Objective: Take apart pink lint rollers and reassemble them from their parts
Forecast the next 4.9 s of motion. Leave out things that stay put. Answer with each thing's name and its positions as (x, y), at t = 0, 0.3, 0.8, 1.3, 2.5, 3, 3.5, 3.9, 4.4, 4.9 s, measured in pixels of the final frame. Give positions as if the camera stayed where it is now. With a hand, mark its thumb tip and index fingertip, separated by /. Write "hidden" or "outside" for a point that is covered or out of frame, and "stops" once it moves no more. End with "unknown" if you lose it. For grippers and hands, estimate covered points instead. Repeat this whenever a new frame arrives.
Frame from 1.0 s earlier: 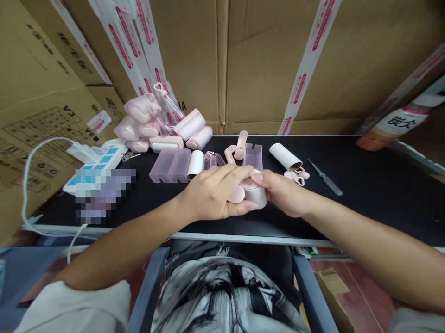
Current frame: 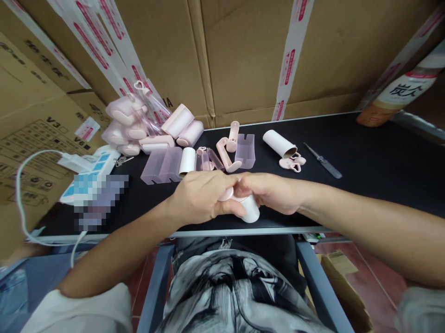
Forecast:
pink lint roller head with white roll: (243, 203) (239, 206) (235, 196) (230, 169) (211, 200) (213, 210) (209, 210) (208, 211) (211, 208) (201, 201)
translucent purple roller handle: (216, 159) (216, 159) (216, 159) (216, 159) (216, 159) (216, 159) (213, 155) (217, 155) (224, 177) (239, 180)
left hand: (243, 220)/(238, 181) (243, 230)/(237, 185) (235, 201)/(229, 176) (215, 168)/(213, 160) (221, 202)/(224, 179) (218, 196)/(207, 189) (205, 193)/(204, 188) (202, 187)/(201, 183) (219, 224)/(213, 184) (209, 209)/(206, 161)
right hand: (233, 194)/(230, 198) (227, 196)/(227, 207) (234, 177)/(225, 206) (242, 157)/(237, 167) (311, 128)/(307, 128) (249, 143)/(247, 146) (218, 167)/(218, 167) (222, 150)/(224, 154) (225, 189)/(230, 192) (252, 189)/(242, 177)

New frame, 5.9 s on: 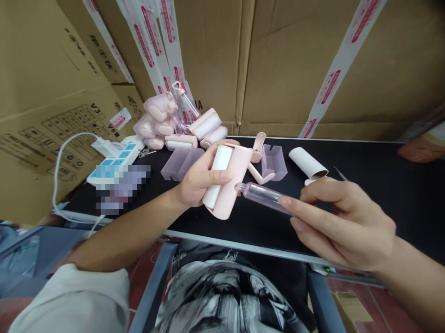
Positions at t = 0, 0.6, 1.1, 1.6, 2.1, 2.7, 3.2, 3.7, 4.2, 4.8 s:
pink lint roller head with white roll: (227, 179) (226, 175) (228, 178) (234, 182) (235, 187) (234, 188) (235, 185) (223, 175) (237, 181) (237, 182)
translucent purple roller handle: (268, 198) (270, 195) (274, 195) (273, 202) (268, 204) (266, 204) (267, 202) (281, 206) (276, 206) (275, 203)
left hand: (238, 178)/(237, 149) (237, 173)/(230, 144) (240, 172)/(236, 150) (246, 178)/(237, 150) (252, 186)/(242, 158) (251, 187)/(239, 160) (253, 183)/(239, 157) (229, 173)/(226, 140) (245, 190)/(240, 151) (250, 187)/(241, 153)
right hand: (296, 214)/(273, 204) (302, 201)/(282, 194) (306, 200)/(284, 195) (278, 211)/(270, 196) (273, 213)/(263, 198) (268, 211)/(255, 195) (269, 207)/(256, 192) (279, 217)/(270, 205) (275, 199)/(276, 227) (272, 210)/(261, 202)

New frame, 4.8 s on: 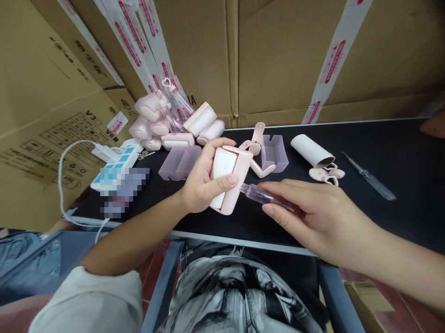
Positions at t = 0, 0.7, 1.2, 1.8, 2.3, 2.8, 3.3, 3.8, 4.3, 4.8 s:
pink lint roller head with white roll: (229, 179) (228, 179) (235, 182) (235, 186) (235, 190) (237, 191) (236, 190) (239, 192) (234, 182) (235, 188)
translucent purple roller handle: (269, 199) (266, 199) (265, 200) (258, 198) (257, 199) (256, 200) (255, 199) (257, 200) (261, 190) (257, 198)
left hand: (242, 183)/(232, 148) (237, 174)/(233, 146) (248, 189)/(238, 152) (251, 190)/(237, 157) (253, 191)/(239, 160) (253, 191)/(239, 163) (251, 188)/(238, 163) (254, 189)/(242, 163) (248, 176)/(234, 151) (249, 186)/(239, 161)
right hand: (268, 206)/(257, 198) (269, 205)/(252, 203) (271, 202)/(259, 207) (264, 201)/(253, 201) (261, 203)/(252, 206) (260, 204)/(251, 205) (260, 201)/(251, 204) (261, 201)/(252, 203) (267, 195)/(254, 185) (261, 205)/(256, 193)

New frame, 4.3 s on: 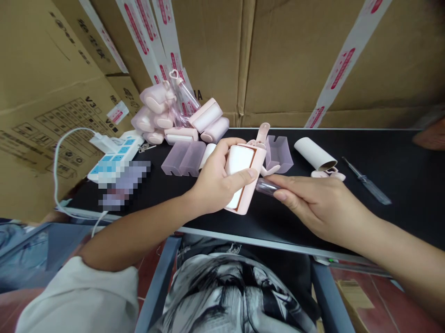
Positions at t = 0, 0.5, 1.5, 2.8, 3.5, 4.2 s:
pink lint roller head with white roll: (243, 179) (243, 185) (246, 185) (250, 191) (250, 185) (241, 183)
translucent purple roller handle: (270, 188) (265, 196) (279, 188) (291, 191) (288, 189) (273, 189)
left hand: (259, 173)/(244, 148) (259, 184)/(248, 158) (264, 179)/(244, 150) (257, 189)/(250, 146) (250, 170)/(250, 144) (252, 172)/(247, 154)
right hand: (277, 193)/(262, 183) (269, 203)/(263, 191) (280, 198)/(263, 183) (288, 201)/(267, 181) (288, 204)/(269, 180) (272, 196)/(262, 182)

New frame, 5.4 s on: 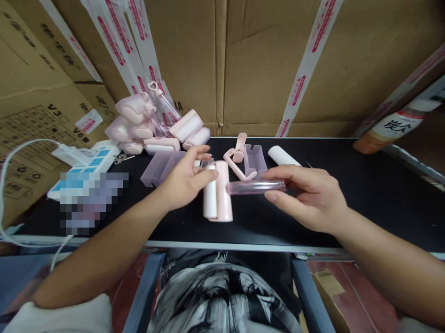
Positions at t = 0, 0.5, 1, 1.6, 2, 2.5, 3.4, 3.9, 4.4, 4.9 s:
pink lint roller head with white roll: (218, 191) (216, 214) (186, 232) (184, 181) (181, 184) (180, 186) (177, 191) (177, 191) (177, 190) (175, 242)
translucent purple roller handle: (256, 187) (225, 177) (210, 180) (236, 196) (236, 198) (237, 203) (234, 205) (233, 208) (231, 209) (231, 204)
pink end cap with heart loop: (293, 180) (293, 180) (299, 183) (265, 194) (250, 196) (250, 201) (246, 203) (248, 207) (246, 207) (248, 200)
left hand: (218, 172)/(210, 150) (239, 191)/(235, 177) (221, 199)/(224, 183) (234, 207)/(238, 188) (232, 207)/(233, 190) (231, 212)/(231, 199) (227, 216)/(228, 205) (228, 218)/(228, 211) stops
right hand: (266, 194)/(261, 183) (286, 148)/(281, 141) (292, 188)/(301, 179) (271, 192)/(263, 192) (260, 195)/(248, 196) (250, 206)/(243, 202) (251, 208)/(238, 207) (250, 213)/(243, 219) (243, 214)/(236, 207) (247, 207)/(243, 201)

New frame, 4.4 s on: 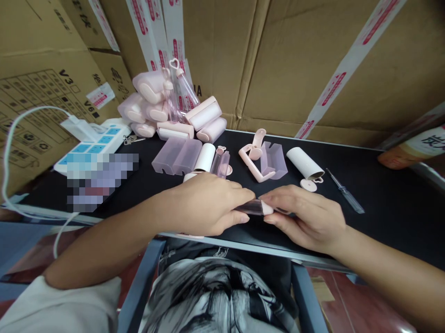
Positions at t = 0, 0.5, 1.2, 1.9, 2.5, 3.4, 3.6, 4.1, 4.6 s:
pink lint roller head with white roll: (192, 179) (188, 234) (192, 184) (190, 183) (196, 172) (240, 171) (246, 157) (324, 113) (288, 139)
translucent purple roller handle: (250, 207) (250, 202) (250, 213) (254, 209) (259, 199) (282, 241) (291, 226) (315, 164) (299, 167)
pink end cap with heart loop: (268, 208) (272, 201) (264, 213) (264, 208) (270, 201) (291, 251) (302, 235) (321, 196) (304, 192)
left hand: (246, 217)/(241, 212) (246, 216)/(244, 213) (241, 221)/(236, 216) (249, 216)/(238, 209) (250, 203)/(249, 191) (282, 230)/(283, 223) (286, 218)/(279, 212) (211, 138)/(214, 115) (185, 173)/(205, 142)
right hand: (266, 216)/(261, 207) (271, 209)/(271, 201) (264, 220)/(260, 219) (265, 212)/(257, 207) (264, 191)/(266, 207) (308, 218)/(248, 184) (302, 222)/(253, 173) (309, 179)/(309, 134) (291, 183)/(286, 163)

